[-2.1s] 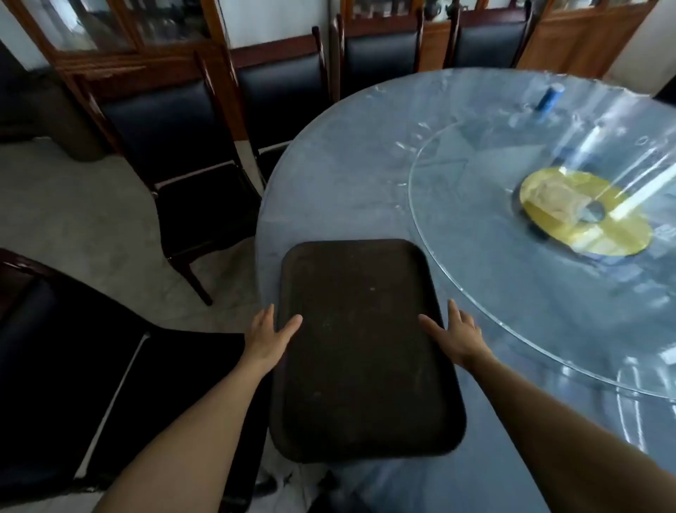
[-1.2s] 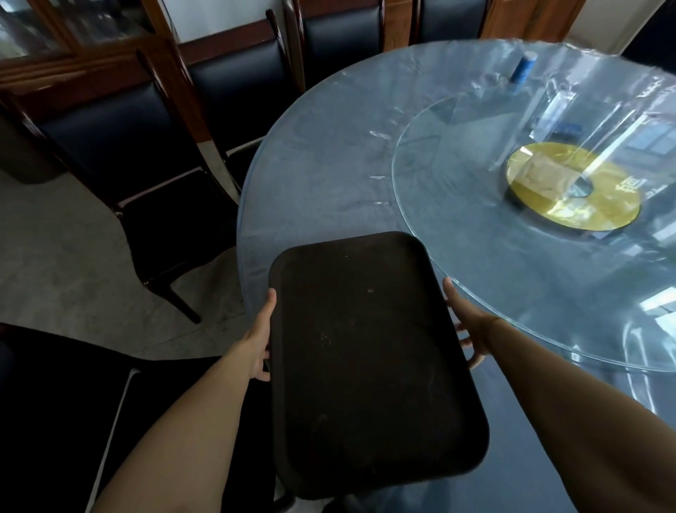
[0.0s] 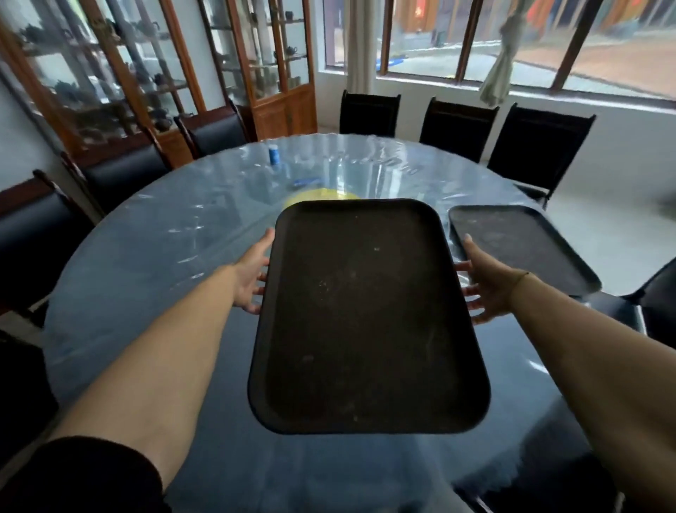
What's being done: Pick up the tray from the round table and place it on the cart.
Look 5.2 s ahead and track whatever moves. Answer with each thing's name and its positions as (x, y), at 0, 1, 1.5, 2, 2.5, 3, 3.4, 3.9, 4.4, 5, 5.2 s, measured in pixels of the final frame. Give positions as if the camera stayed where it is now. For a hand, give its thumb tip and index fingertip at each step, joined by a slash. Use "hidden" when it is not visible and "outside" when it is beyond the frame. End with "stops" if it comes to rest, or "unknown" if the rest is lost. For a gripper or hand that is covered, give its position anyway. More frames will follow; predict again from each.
dark brown tray: (363, 301) outside outside outside hidden hidden hidden hidden outside outside outside
left hand: (281, 227)/(296, 267) outside outside outside unknown
right hand: (471, 236)/(450, 273) outside unknown

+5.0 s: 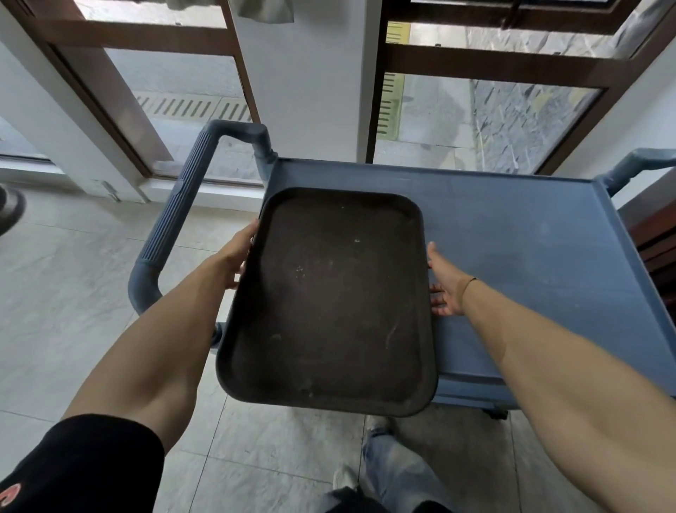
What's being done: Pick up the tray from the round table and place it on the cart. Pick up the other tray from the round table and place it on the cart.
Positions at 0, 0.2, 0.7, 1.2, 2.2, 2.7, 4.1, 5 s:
left hand: (265, 216)/(268, 246) (261, 218)/(266, 244) (253, 227)/(243, 244) (181, 268)/(161, 247) outside unknown
right hand: (430, 242)/(419, 267) (429, 242)/(417, 267) (419, 242)/(422, 255) (335, 240)/(353, 209) outside unknown

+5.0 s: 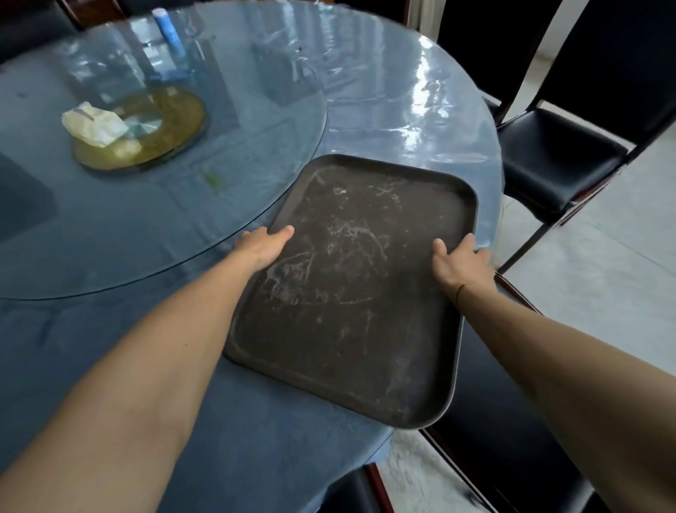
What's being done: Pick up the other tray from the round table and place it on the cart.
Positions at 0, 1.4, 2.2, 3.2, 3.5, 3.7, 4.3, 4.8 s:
dark brown tray with white scuffs: (361, 277) (281, 412) hidden hidden hidden hidden hidden hidden
left hand: (289, 226)/(262, 231) outside/(12, 335) unknown
right hand: (444, 241)/(473, 240) outside/(612, 340) unknown

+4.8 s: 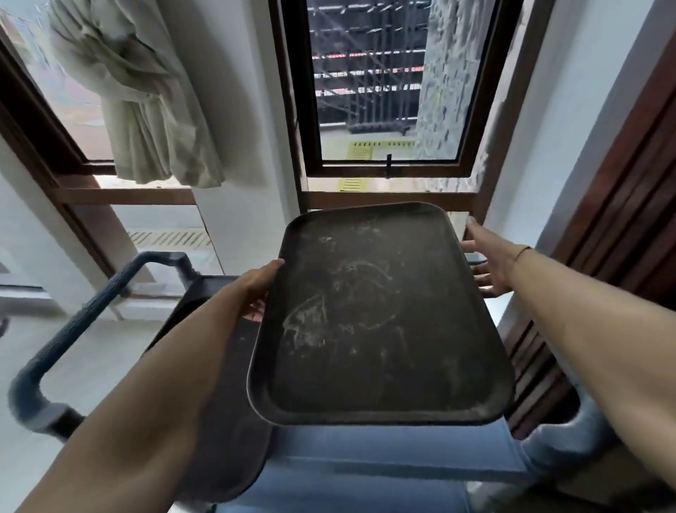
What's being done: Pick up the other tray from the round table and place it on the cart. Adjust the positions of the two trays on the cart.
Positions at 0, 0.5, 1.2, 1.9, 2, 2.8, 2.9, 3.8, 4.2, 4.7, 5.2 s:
dark brown tray: (222, 391) (222, 391) (222, 391) (222, 391) (222, 391) (222, 391) (222, 391) (222, 391) (222, 391) (111, 394) (136, 371)
dark brown tray with white scuffs: (375, 303) (399, 354) (403, 386) stops
left hand: (286, 258)/(283, 292) (318, 309)/(311, 341) (330, 343)/(322, 371) (333, 343)/(325, 369) (331, 343)/(323, 372) (231, 367)/(208, 344) (207, 376)/(185, 350) (129, 430)/(143, 385) (122, 487)/(153, 419) (121, 499)/(149, 429) (133, 469)/(158, 408)
right hand: (466, 217)/(450, 254) (476, 276)/(464, 311) (472, 322)/(462, 359) (471, 328)/(475, 355) (472, 329)/(477, 353) (319, 322)/(327, 306) (297, 328)/(305, 310) (200, 405)/(227, 377) (173, 465)/(214, 418) (161, 504)/(184, 441) (171, 470)/(186, 422)

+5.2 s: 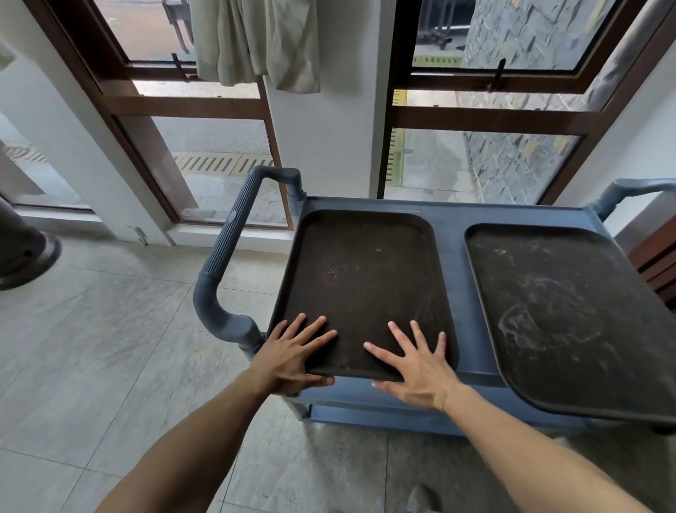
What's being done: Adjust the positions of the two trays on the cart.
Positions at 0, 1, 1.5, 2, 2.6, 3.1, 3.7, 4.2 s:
dark brown tray: (365, 286) (365, 261) (366, 260) (364, 274) stops
left hand: (334, 378)/(335, 325) (337, 342)/(338, 297) (327, 371)/(341, 318) (319, 365)/(338, 336) (350, 382)/(339, 333) (478, 401)/(457, 340) (607, 428)/(567, 360) (601, 412)/(563, 354)
right hand: (372, 380)/(367, 339) (373, 344)/(368, 310) (375, 381)/(369, 322) (383, 370)/(366, 338) (377, 381)/(379, 342) (522, 396)/(512, 345) outside/(642, 376) (653, 415)/(625, 365)

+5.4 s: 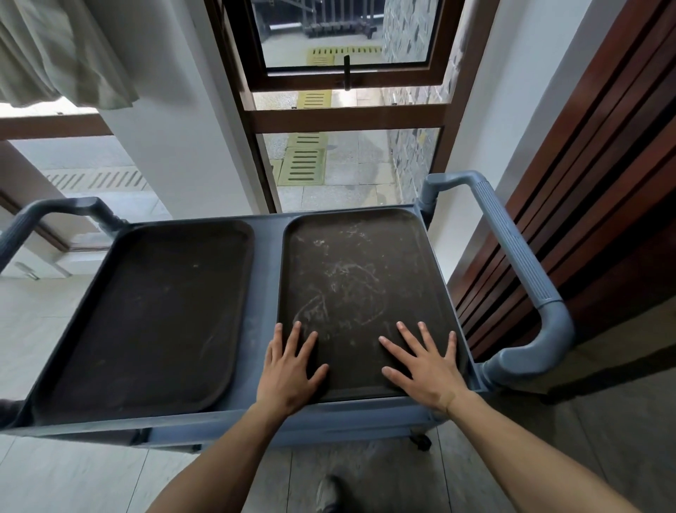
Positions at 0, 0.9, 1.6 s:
left hand: (326, 364)/(314, 330) (346, 406)/(349, 364) (333, 447)/(338, 380)
right hand: (385, 367)/(383, 335) (402, 400)/(390, 365) (397, 427)/(402, 364)

